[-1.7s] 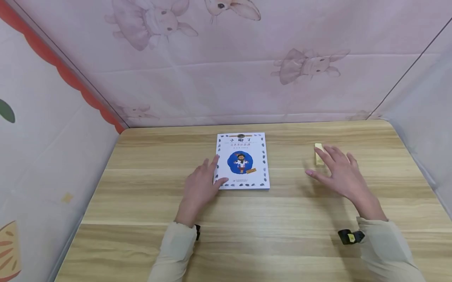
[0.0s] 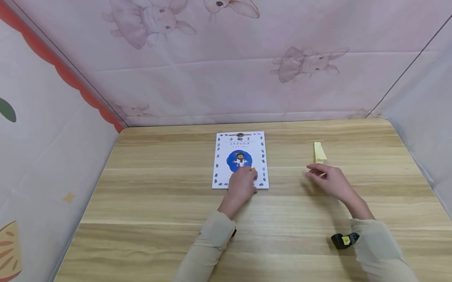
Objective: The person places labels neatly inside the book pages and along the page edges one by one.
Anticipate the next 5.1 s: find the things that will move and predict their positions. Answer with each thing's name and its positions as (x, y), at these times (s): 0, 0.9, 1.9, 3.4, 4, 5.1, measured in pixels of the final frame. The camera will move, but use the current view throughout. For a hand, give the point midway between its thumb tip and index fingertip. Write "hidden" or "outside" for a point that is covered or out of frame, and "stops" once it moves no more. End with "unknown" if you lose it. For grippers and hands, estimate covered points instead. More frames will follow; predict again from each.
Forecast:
white illustrated children's book: (240, 159) (240, 159) (240, 159) (238, 159) (230, 157) (224, 154)
left hand: (253, 185) (252, 186) (252, 179) (208, 164) (193, 165) (187, 167)
right hand: (304, 171) (306, 171) (305, 169) (299, 170) (279, 169) (231, 171)

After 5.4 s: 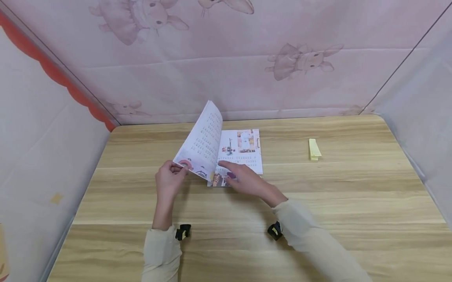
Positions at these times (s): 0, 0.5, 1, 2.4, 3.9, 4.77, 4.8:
left hand: (182, 168) (188, 171) (189, 172) (186, 166) (183, 154) (193, 163) (192, 163)
right hand: (218, 171) (213, 173) (210, 172) (210, 170) (204, 175) (235, 168) (237, 167)

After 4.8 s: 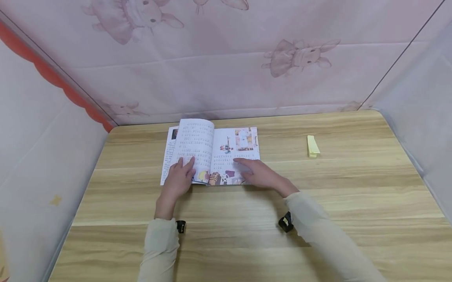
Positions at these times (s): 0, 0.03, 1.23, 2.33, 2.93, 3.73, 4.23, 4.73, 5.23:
right hand: (234, 166) (235, 166) (282, 153) (309, 139) (312, 144) (309, 150) stops

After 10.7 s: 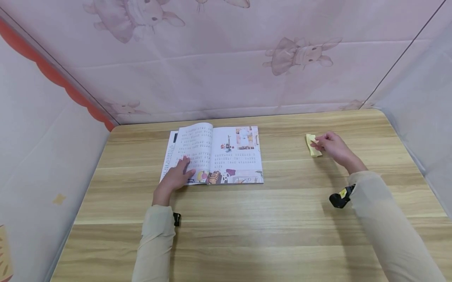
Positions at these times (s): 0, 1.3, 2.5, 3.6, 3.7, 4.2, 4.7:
yellow sticky label strip: (311, 141) (309, 133) (282, 136) (275, 139) (274, 139) (269, 139) (264, 142)
right hand: (314, 142) (309, 139) (283, 139) (275, 138) (275, 138) (273, 139) (267, 142)

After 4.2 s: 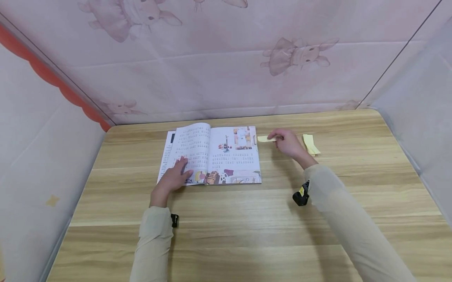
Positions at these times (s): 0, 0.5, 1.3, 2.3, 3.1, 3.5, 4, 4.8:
yellow sticky label strip: (267, 139) (262, 142) (260, 147) (259, 148) (259, 146) (257, 148) (257, 148) hidden
right hand: (270, 140) (265, 142) (261, 147) (259, 148) (257, 140) (254, 147) (256, 148) (254, 152)

